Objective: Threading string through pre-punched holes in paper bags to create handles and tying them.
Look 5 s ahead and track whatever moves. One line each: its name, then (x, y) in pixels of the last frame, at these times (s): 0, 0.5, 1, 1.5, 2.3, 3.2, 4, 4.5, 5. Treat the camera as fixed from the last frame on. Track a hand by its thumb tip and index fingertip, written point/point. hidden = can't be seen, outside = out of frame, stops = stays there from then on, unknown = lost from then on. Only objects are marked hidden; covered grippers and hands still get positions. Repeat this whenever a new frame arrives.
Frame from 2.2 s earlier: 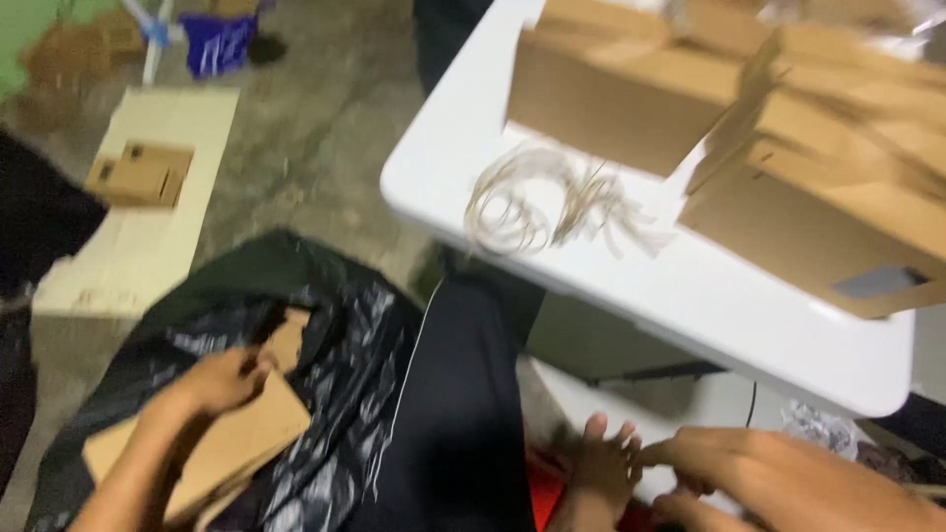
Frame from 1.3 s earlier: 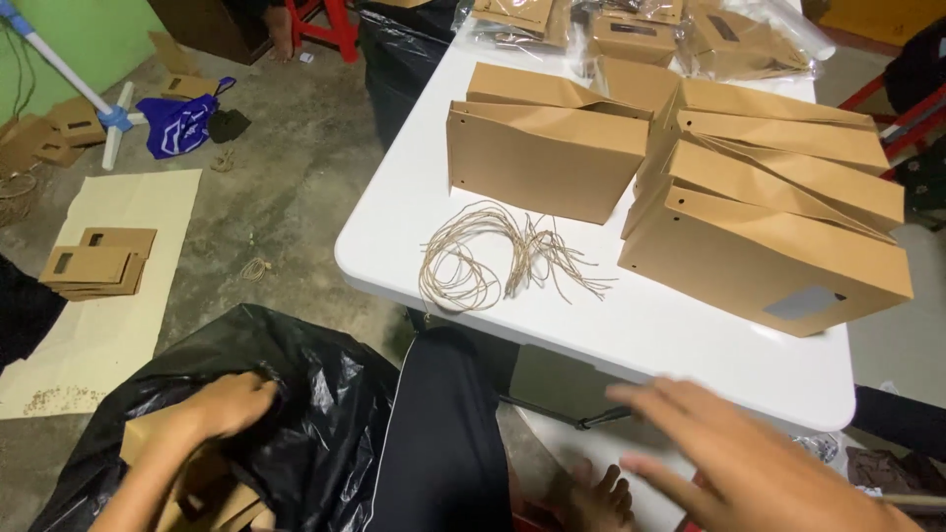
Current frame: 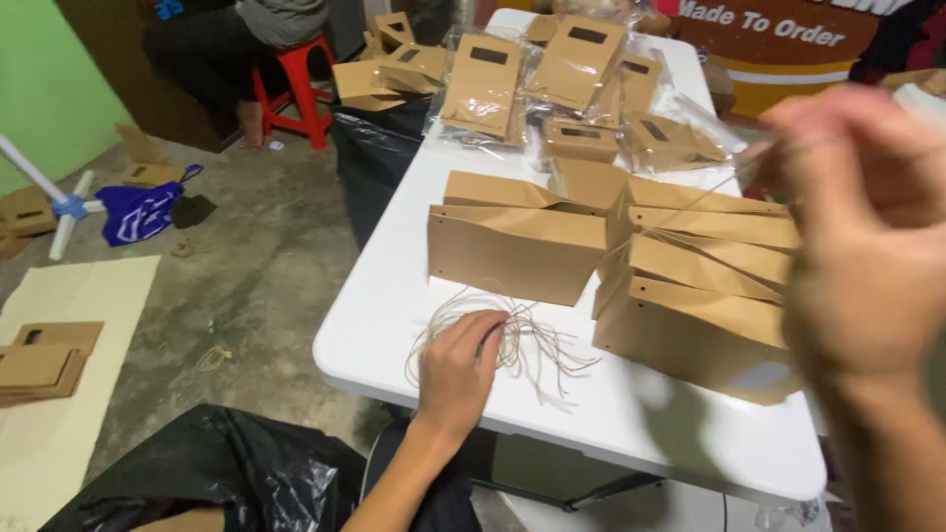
brown paper bag with window: (698, 340) (698, 340) (698, 340) (700, 336) (689, 401) (599, 448) (619, 465) (612, 474) (633, 482)
length of twine: (658, 225) (701, 263) (735, 293) (762, 317) (826, 435) (737, 427) (772, 428) hidden hidden
left hand: (498, 329)/(505, 316) (494, 323)/(501, 303) (504, 335)/(498, 306) (478, 359)/(451, 323) (617, 390)/(588, 337) (549, 428)/(497, 357) (564, 424)/(544, 389) (565, 420)/(545, 401) (609, 458)/(617, 433)

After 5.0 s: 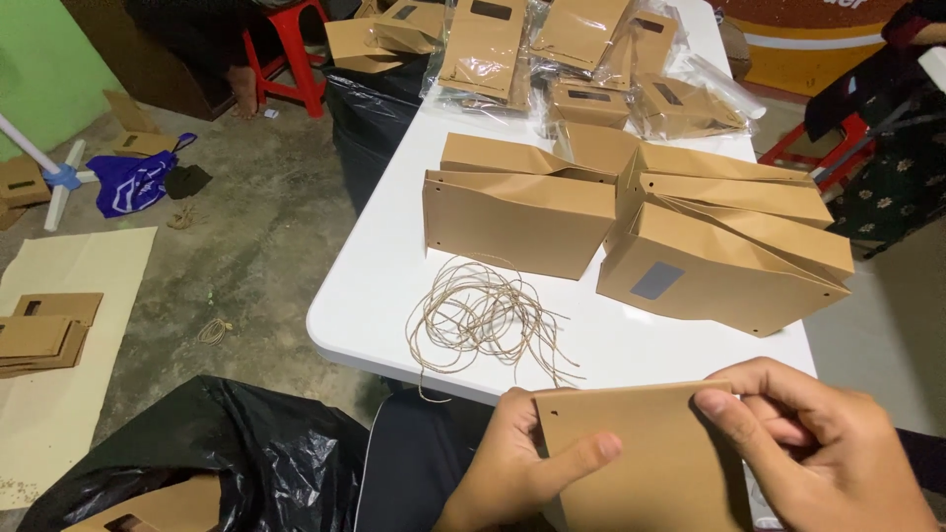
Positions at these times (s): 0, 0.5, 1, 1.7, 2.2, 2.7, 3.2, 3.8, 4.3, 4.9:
brown paper bag with window: (639, 465) (607, 485) (607, 472) (609, 466) (625, 472) (616, 489) (612, 494) (626, 489) (639, 484) (623, 477)
length of twine: hidden hidden (667, 408) (660, 413) (655, 416) (636, 422) (626, 420) hidden hidden (699, 421)
left hand: (612, 438)/(620, 412) (626, 481)/(622, 446) (604, 441)/(600, 409) (604, 426)/(608, 383) (602, 419)/(597, 400) (592, 418)/(583, 379) (605, 427)/(608, 404) (642, 473)/(638, 491) (633, 483)/(630, 498) (648, 491)/(649, 499)
right hand: (710, 397)/(702, 421) (649, 458)/(658, 480) (686, 404)/(652, 353) (655, 433)/(632, 409) (677, 424)/(666, 446) (649, 441)/(652, 439) (636, 442)/(638, 433) (657, 444)/(661, 477) unknown

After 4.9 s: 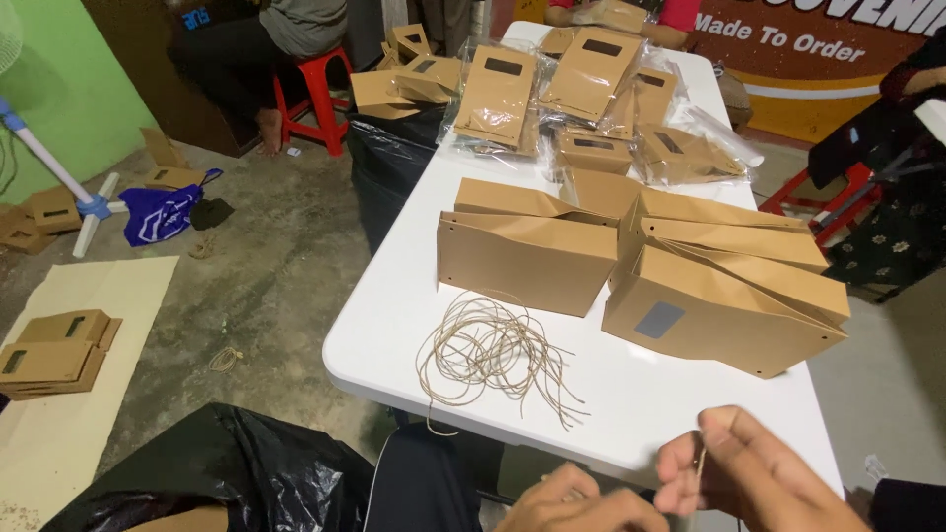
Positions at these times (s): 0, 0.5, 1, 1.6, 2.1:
brown paper bag with window: (625, 516) (617, 512) (636, 522) (655, 507) (641, 521)
length of twine: (701, 461) (694, 482) (687, 506) stops
left hand: (647, 528)/outside (641, 514)/(642, 512) outside/(698, 529) outside/(668, 437) (639, 511)/(627, 481)
right hand: (709, 425)/(686, 458) (649, 508)/(615, 444) (655, 525)/(610, 475) (675, 476)/(656, 479) (634, 515)/(642, 515)

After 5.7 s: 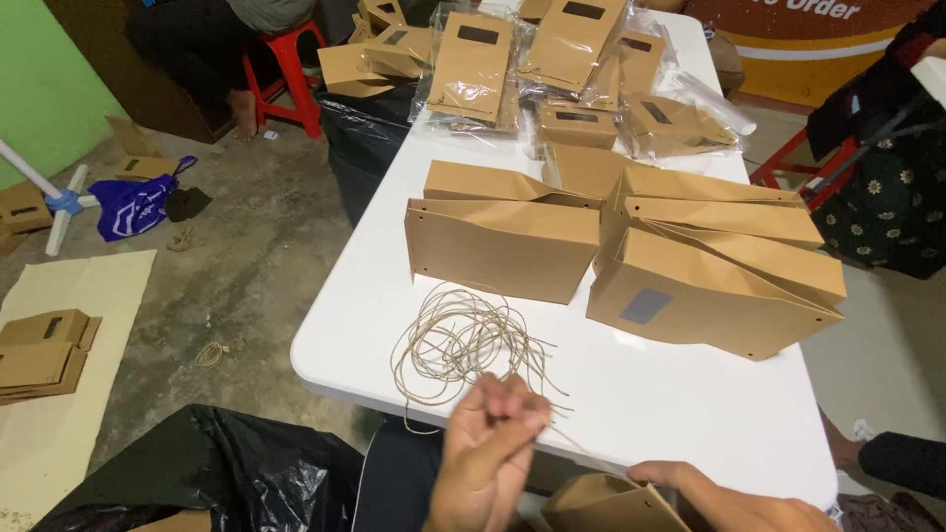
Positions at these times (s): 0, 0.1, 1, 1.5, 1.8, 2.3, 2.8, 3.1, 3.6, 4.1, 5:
brown paper bag with window: hidden hidden outside outside outside (600, 504) (611, 495) (612, 500) (599, 492) (602, 506) (602, 497)
length of twine: (569, 440) (567, 443) (534, 462) (553, 425) (565, 399) (537, 401) (685, 489) (688, 493) (689, 466) (682, 498) (669, 504)
left hand: (543, 429)/(502, 420) (528, 425)/(491, 400) (603, 461)/(615, 464) (563, 426)/(576, 438) (592, 474)/(604, 436) (564, 424)/(532, 405) (547, 416)/(550, 413) (530, 424)/(553, 413) (537, 415)/(557, 404) (540, 397)/(550, 428) (524, 399)/(532, 420)

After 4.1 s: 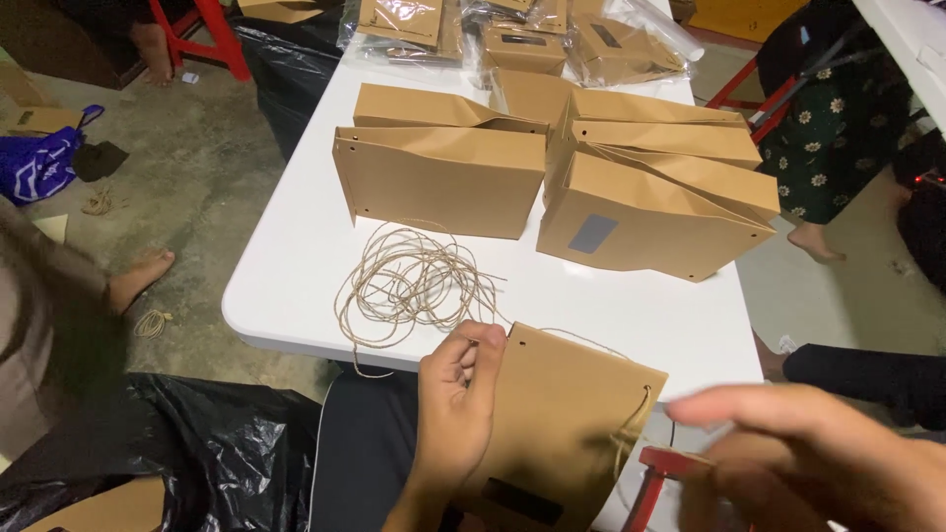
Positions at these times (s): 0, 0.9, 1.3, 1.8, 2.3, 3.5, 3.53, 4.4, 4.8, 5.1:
brown paper bag with window: (559, 429) (558, 420) (556, 410) (562, 441) (577, 453) (555, 426) (555, 428) (562, 416) (558, 435) (556, 427)
length of twine: (633, 414) (620, 420) (621, 404) (598, 408) (561, 390) (569, 360) (568, 362) (579, 368) (558, 382) (507, 411)
left hand: (496, 332)/(507, 361) (478, 335)/(489, 355) (476, 334)/(491, 359) (503, 353)/(513, 383) (532, 369)/(538, 404) (530, 369)/(526, 357) (530, 369)/(526, 356) (563, 383)/(551, 352) (544, 378)/(550, 388) (536, 379)/(542, 379)

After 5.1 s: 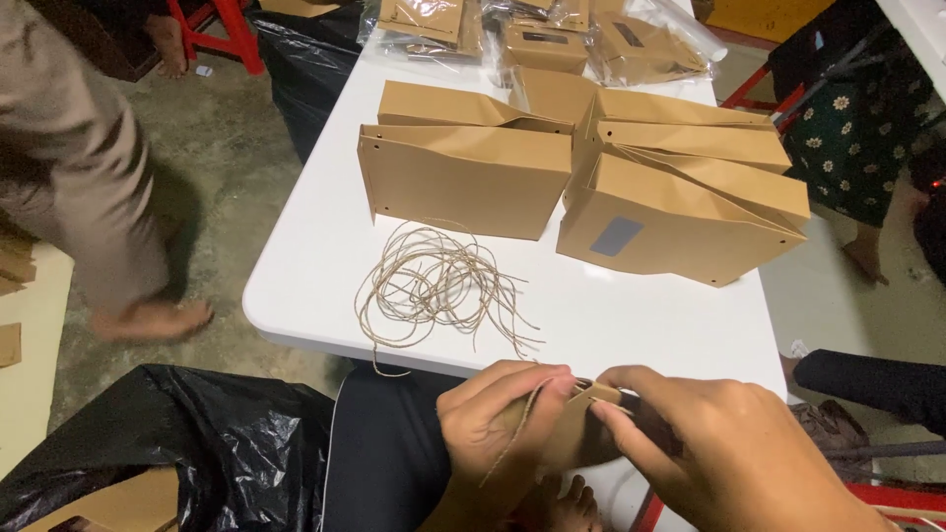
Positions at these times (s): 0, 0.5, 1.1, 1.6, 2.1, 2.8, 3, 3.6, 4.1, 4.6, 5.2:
brown paper bag with window: (579, 429) (570, 422) (549, 433) (545, 432) (564, 440) (581, 446) (583, 446) (590, 455) (588, 461) (592, 473) (568, 480)
length of twine: (529, 411) (570, 397) (549, 378) (528, 368) (516, 367) (502, 372) (498, 371) (493, 377) (488, 388) (492, 401) (467, 408)
left hand: (563, 380)/(568, 380) (535, 364)/(540, 363) (481, 338)/(472, 329) (466, 336)/(394, 287) (435, 333)/(425, 319) (405, 326)/(403, 307) (404, 324)/(408, 314) (389, 327)/(413, 328) (378, 334)/(418, 331) (383, 337)/(420, 335) (329, 354)/(347, 353)
right hand: (608, 421)/(606, 401) (611, 415)/(584, 373) (605, 426)/(569, 386) (609, 423)/(575, 384) (614, 425)/(613, 420) (623, 437)/(630, 434) (627, 436)/(635, 433) (636, 445)/(631, 437) (634, 464)/(634, 453) (635, 471)/(664, 472) (635, 472)/(627, 478)

